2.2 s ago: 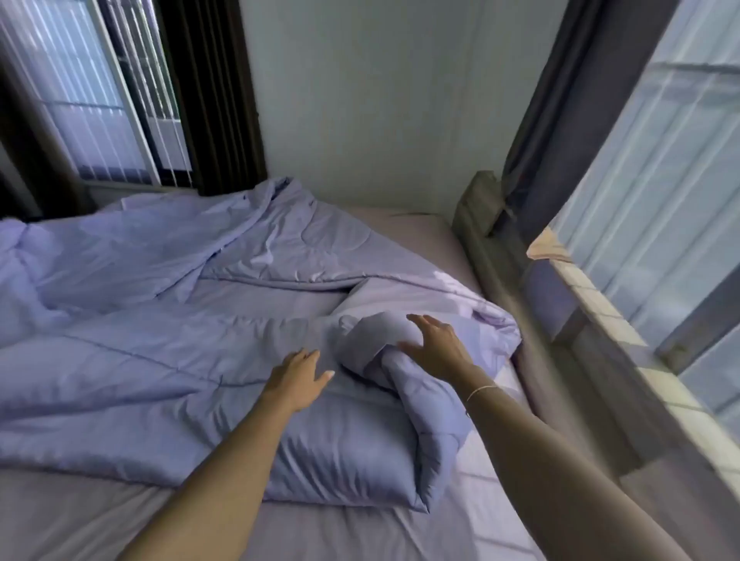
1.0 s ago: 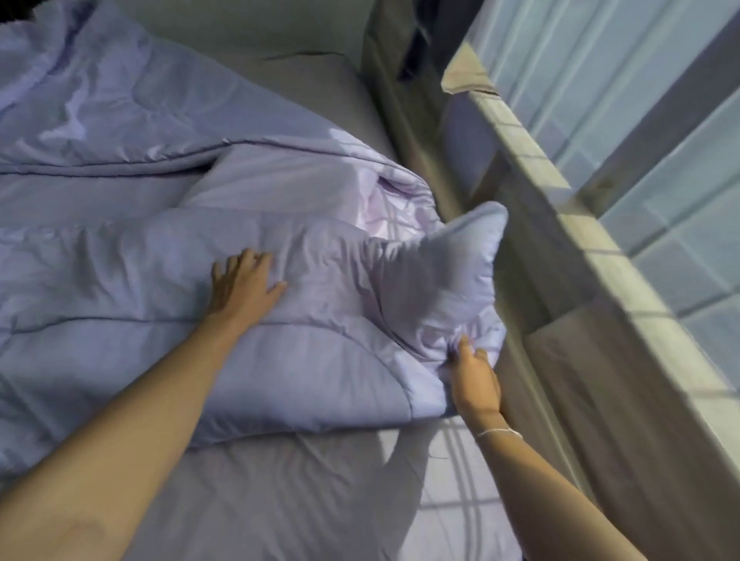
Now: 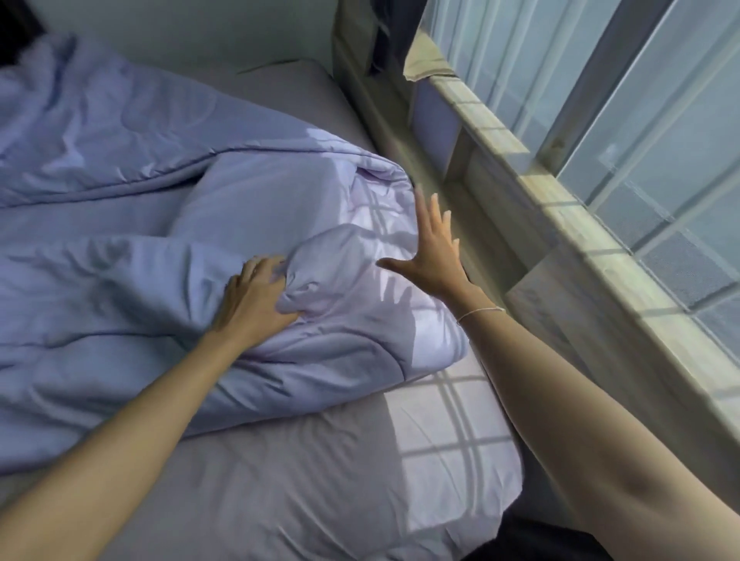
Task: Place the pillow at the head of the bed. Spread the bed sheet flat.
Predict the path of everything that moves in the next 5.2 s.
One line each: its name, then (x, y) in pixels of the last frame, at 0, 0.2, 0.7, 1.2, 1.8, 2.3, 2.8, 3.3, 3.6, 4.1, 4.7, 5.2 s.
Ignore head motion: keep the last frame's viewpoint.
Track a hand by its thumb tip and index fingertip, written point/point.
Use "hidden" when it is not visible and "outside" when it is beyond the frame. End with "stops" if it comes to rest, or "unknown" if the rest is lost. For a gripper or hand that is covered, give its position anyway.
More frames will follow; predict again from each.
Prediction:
lavender quilted comforter: (185, 260) (102, 263) outside outside (80, 288) (80, 288) (80, 288) (80, 288) (80, 288) (80, 288) (80, 288) (42, 308)
left hand: (303, 313)/(285, 286) (283, 395)/(271, 367) outside outside outside outside/(176, 549) outside outside outside outside outside outside
right hand: (376, 259)/(420, 192) (341, 262)/(388, 221) (399, 545)/(358, 466) outside outside outside/(362, 499) outside outside outside outside outside outside

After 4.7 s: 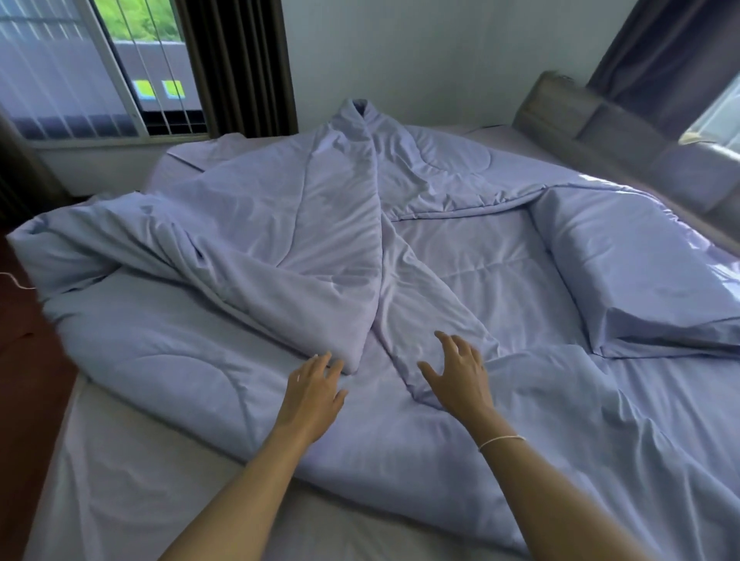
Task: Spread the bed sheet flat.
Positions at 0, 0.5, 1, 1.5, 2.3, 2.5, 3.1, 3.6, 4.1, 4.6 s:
lavender quilted comforter: (405, 301) (395, 303) (395, 309) (397, 341) (305, 407) (300, 438) (280, 385) (278, 362) (170, 368) outside
left hand: (339, 407)/(334, 376) (340, 389)/(334, 365) (325, 379)/(317, 366) (352, 476)/(325, 422) outside outside (191, 477)/(199, 453) (225, 399)/(235, 385) (108, 461)/(139, 424) outside
right hand: (420, 362)/(438, 332) (403, 368)/(422, 338) (407, 396)/(404, 400) outside outside outside (278, 560)/(339, 533) (288, 549)/(309, 523) outside outside

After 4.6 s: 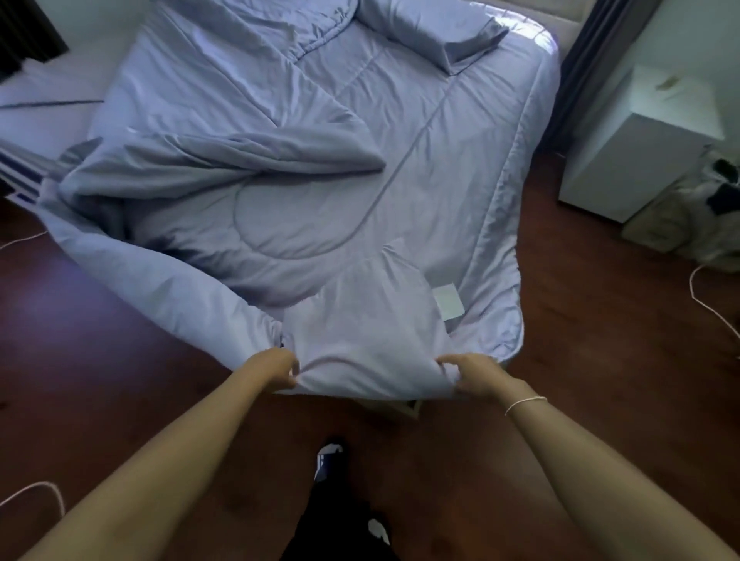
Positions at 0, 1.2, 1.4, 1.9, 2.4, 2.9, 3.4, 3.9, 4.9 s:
lavender quilted comforter: (347, 174) (335, 165) (335, 165) (335, 165) (335, 165) (327, 147) (301, 142) (278, 123) (273, 122)
left hand: (291, 383)/(294, 377) (340, 305)/(342, 282) (333, 279)/(335, 258) (219, 177)/(221, 158) (160, 129)/(166, 115) (167, 131)/(177, 122) (130, 114)/(142, 108) (137, 59)/(150, 38) (99, 78)/(119, 64)
right hand: (458, 389)/(438, 364) (402, 324)/(415, 299) (387, 295)/(401, 273) (294, 207)/(315, 206) (235, 152)/(260, 154) (260, 140)/(291, 156) (215, 133)/(228, 126) (95, 126)/(94, 120) (101, 143)/(118, 131)

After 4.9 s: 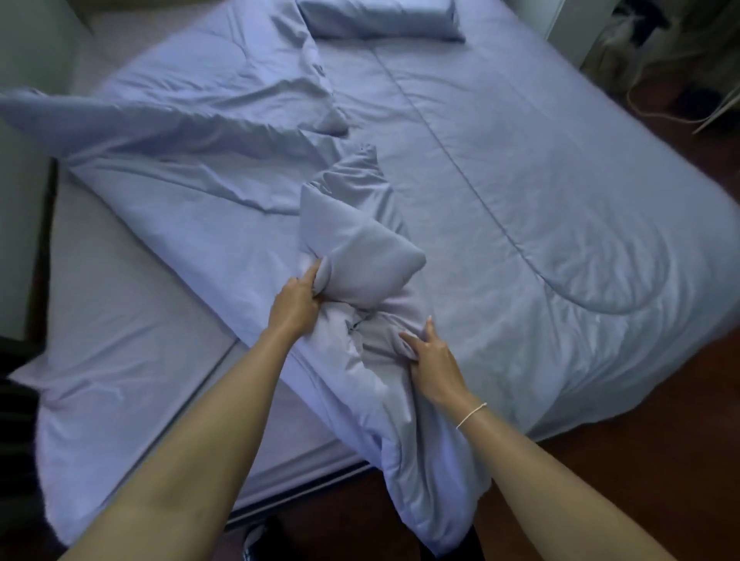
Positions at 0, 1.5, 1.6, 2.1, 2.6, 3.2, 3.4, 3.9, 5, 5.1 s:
lavender quilted comforter: (393, 197) (327, 230) (321, 235) (274, 254) (271, 268) (389, 218) stops
left hand: (313, 295)/(316, 257) (48, 355)/(49, 312) (3, 380)/(9, 333) outside outside outside outside outside (17, 107)/(33, 93) (28, 99)/(44, 87)
right hand: (422, 364)/(402, 333) (229, 399)/(232, 364) (200, 419)/(207, 383) (108, 517)/(115, 475) outside (71, 545)/(106, 494) (67, 527)/(105, 479) (17, 385)/(64, 361) (102, 141)/(134, 138) (106, 132)/(138, 128)

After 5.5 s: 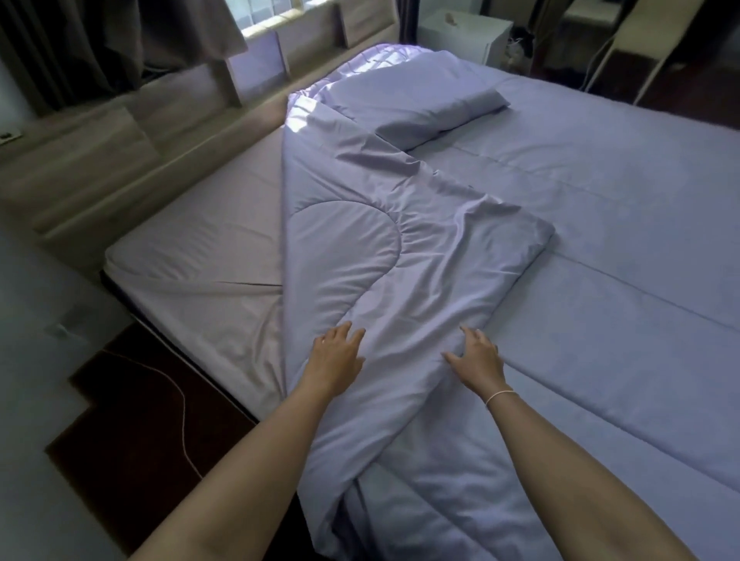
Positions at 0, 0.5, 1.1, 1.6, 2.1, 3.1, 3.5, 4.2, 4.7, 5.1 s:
lavender quilted comforter: (520, 278) (478, 274) (466, 280) (445, 287) (380, 264) (315, 220) (282, 207) (257, 216) (241, 205) (234, 206)
left hand: (363, 352)/(360, 324) (328, 324)/(331, 301) (305, 301)/(307, 274) (340, 314)/(338, 276) (262, 268)/(276, 248) (194, 233)/(208, 228) (224, 236)/(246, 234) (157, 228)/(175, 225) (82, 216)/(99, 224) (101, 221)/(116, 217)
right hand: (442, 352)/(464, 327) (422, 335)/(473, 329) (370, 341)/(386, 330) (272, 380)/(283, 353) (296, 321)/(321, 324) (252, 288)/(266, 289) (197, 272)/(206, 266) (215, 269)/(248, 285) (185, 283)/(218, 280) (178, 295)/(216, 281)

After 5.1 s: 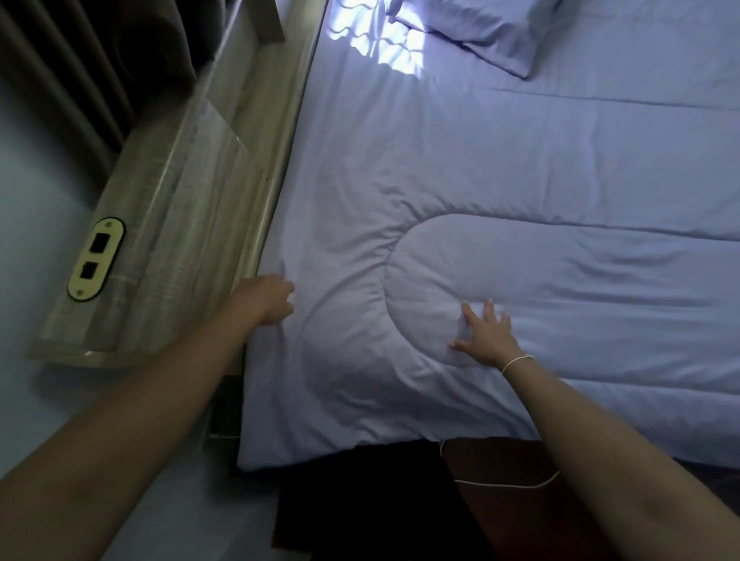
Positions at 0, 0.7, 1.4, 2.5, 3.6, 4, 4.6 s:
lavender quilted comforter: (509, 202) (467, 224) stops
left hand: (290, 304)/(285, 287) (321, 281)/(302, 262) (317, 242)/(305, 231) (285, 324)/(278, 318) (388, 284)/(377, 259) (395, 252)/(390, 229) (374, 281)/(358, 275)
right hand: (446, 344)/(463, 304) (413, 290)/(422, 266) (321, 184)/(327, 159) (331, 242)/(335, 217) (452, 293)/(470, 267) (470, 284)/(477, 263) (435, 307)/(440, 273)

